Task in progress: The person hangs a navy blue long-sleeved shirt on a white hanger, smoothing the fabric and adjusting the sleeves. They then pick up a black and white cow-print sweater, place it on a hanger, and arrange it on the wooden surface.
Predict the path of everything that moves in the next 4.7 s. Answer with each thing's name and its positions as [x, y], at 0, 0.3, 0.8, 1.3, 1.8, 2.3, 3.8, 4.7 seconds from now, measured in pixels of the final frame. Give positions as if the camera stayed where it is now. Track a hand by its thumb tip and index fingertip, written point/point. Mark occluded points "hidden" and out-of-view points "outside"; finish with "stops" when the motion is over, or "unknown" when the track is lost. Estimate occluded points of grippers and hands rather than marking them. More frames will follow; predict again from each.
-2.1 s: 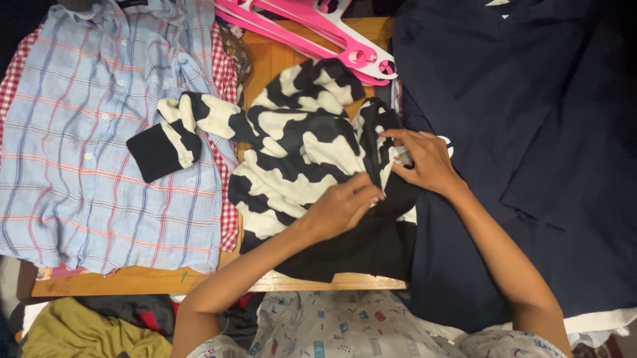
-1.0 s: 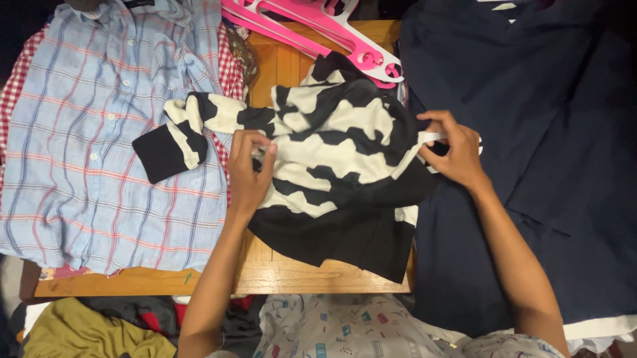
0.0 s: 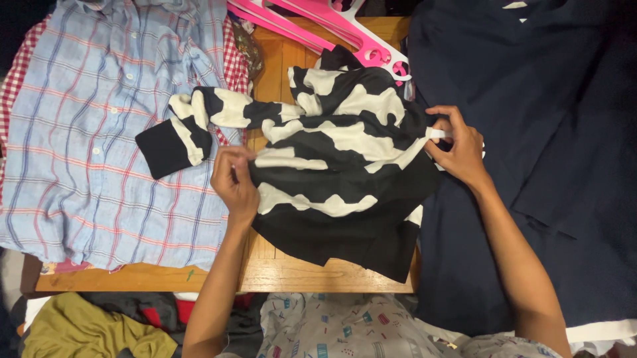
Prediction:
white plastic hanger: [438, 134] [436, 133] [433, 134] [435, 136] [434, 137] [436, 134] [423, 144] [416, 152]
left hand: [241, 154]/[250, 167] [259, 167]/[270, 180] [327, 206]/[319, 223] [246, 145]/[253, 152] [241, 151]/[260, 162] [249, 154]/[259, 166] [341, 163]/[341, 149] [349, 86]/[357, 90]
right hand: [424, 143]/[429, 112] [426, 142]/[430, 111] [423, 143]/[427, 113] [422, 144]/[426, 114] [419, 144]/[425, 114] [426, 142]/[429, 112] [411, 154]/[414, 125] [400, 162]/[403, 138]

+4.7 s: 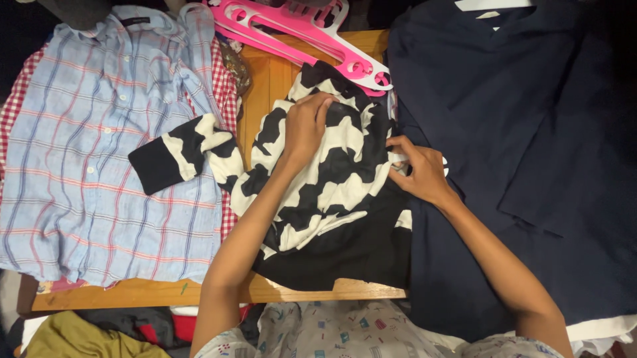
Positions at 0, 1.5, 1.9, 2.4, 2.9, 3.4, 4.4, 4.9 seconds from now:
black and white cow-print sweater: [326, 181] [324, 182] [339, 175] [334, 176] [331, 168] [328, 175] [325, 172] [331, 175]
white plastic hanger: [400, 158] [406, 153] [429, 144] [427, 144] [430, 141] [422, 148] stops
left hand: [331, 98]/[340, 102] [368, 183]/[376, 181] [330, 155]/[331, 148] [270, 136]/[263, 130] [230, 143]/[232, 140] [235, 139]/[230, 116] [211, 138]/[216, 146] [311, 178]/[304, 158]
right hand: [386, 168]/[387, 145] [396, 157]/[402, 153] [417, 143]/[426, 143] [413, 142]/[424, 142] [420, 142]/[429, 138] [410, 149]/[418, 147] [410, 145]/[420, 143] [404, 147]/[416, 145]

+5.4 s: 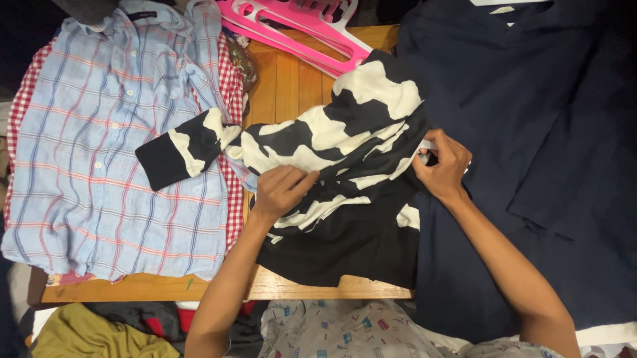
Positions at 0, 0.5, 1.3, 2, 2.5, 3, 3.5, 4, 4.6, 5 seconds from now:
black and white cow-print sweater: [336, 174] [337, 175] [330, 182] [321, 176] [325, 164] [324, 168] [326, 169] [327, 161] [323, 160] [322, 168]
white plastic hanger: [426, 145] [425, 146] [410, 161] hidden hidden hidden hidden hidden hidden hidden
left hand: [312, 181]/[316, 175] [313, 172]/[310, 166] [286, 161]/[277, 151] [246, 148]/[239, 139] [241, 144]/[235, 136] [239, 148]/[233, 139] [239, 151]/[234, 142] [236, 147]/[229, 137] [233, 143]/[225, 134] [235, 149]/[224, 142]
right hand: [414, 145]/[424, 144] [414, 149]/[422, 144] [389, 153]/[405, 155] [426, 101]/[419, 94] [476, 79]/[475, 80] [460, 106]/[411, 112] [399, 117]/[399, 129] [464, 78]/[449, 91] [478, 87]/[465, 102] [441, 92]/[430, 114]

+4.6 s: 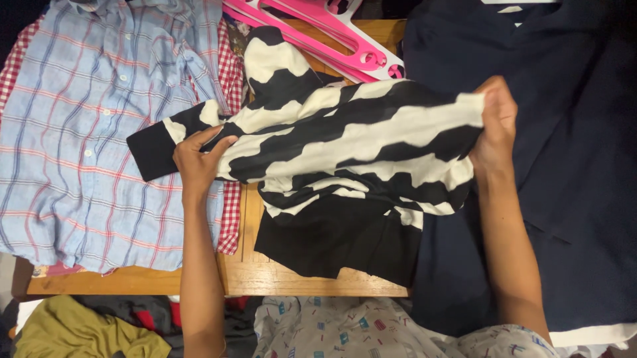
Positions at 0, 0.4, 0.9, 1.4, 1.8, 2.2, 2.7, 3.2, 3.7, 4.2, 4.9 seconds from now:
black and white cow-print sweater: [328, 159] [325, 166] [328, 176] [326, 166] [322, 164] [323, 163] [328, 174] [327, 175] [329, 174] [328, 172] [328, 184]
left hand: [234, 137]/[227, 128] [237, 144]/[226, 136] [244, 149]/[232, 141] [237, 145]/[227, 137] [231, 138]/[220, 135] [228, 140]/[214, 136] [235, 146]/[219, 140] [237, 150]/[226, 146] [238, 150]/[226, 146] [245, 153]/[234, 149] [255, 162]/[242, 159]
right hand: [491, 90]/[475, 105] [453, 94]/[439, 116] [395, 149]/[377, 148] [439, 101]/[429, 110] [434, 121]/[434, 130] [445, 97]/[437, 97] [414, 126]/[414, 154] [437, 107]/[436, 126] [412, 126]/[411, 123] [430, 104]/[427, 112] [419, 128]/[416, 132]

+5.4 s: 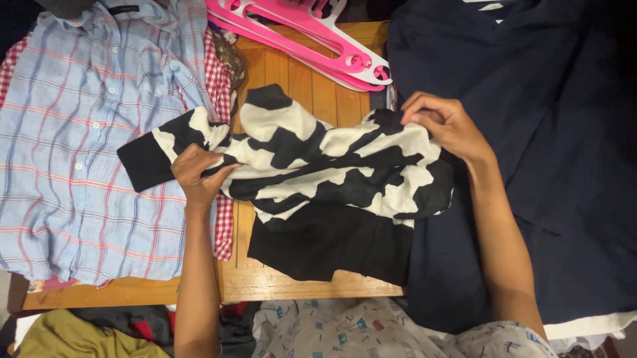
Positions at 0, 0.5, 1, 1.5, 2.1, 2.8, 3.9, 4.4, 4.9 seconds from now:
black and white cow-print sweater: [320, 179] [316, 172] [316, 163] [312, 145] [302, 136] [286, 143] [304, 129] [347, 158] [354, 162]
left hand: [239, 160]/[225, 158] [234, 153]/[222, 152] [227, 150]/[210, 153] [209, 135]/[201, 147] [195, 130]/[193, 148] [192, 134]/[188, 142] [189, 134]/[188, 146] [238, 166]/[235, 167] [262, 175]/[247, 153]
right hand: [409, 117]/[405, 122] [407, 111]/[398, 115] [417, 97]/[429, 67] [415, 151]/[405, 106] [484, 137]/[481, 102] [374, 182]/[355, 145] [427, 171]/[424, 131] [392, 122]/[406, 85] [390, 120]/[392, 116]

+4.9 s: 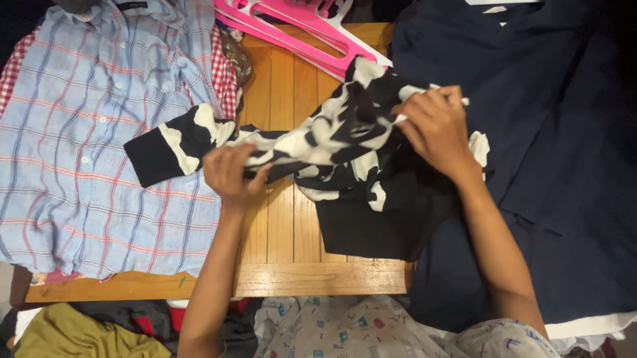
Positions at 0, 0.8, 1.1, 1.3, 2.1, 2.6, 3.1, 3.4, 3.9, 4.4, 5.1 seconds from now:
black and white cow-print sweater: [358, 159] [359, 131] [362, 132] [370, 134] [370, 161] [365, 157] [298, 124] [302, 131] [287, 134] [287, 131] [277, 132]
left hand: [267, 170]/[253, 148] [160, 136]/[159, 140] [205, 149]/[211, 147] [328, 216]/[331, 194] [285, 167]/[275, 148] [259, 150]/[261, 159] [164, 139]/[161, 138] [178, 136]/[176, 134] [182, 137]/[184, 135] [184, 137]/[186, 135] [159, 164]/[160, 159]
right hand: [395, 118]/[397, 114] [462, 81]/[466, 89] [458, 81]/[461, 86] [454, 81]/[457, 87] [403, 117]/[400, 112] [398, 112]/[406, 85] [418, 132]/[438, 106] [442, 119]/[444, 97] [353, 207]/[335, 185] [331, 267]/[308, 216] [401, 228]/[398, 189]

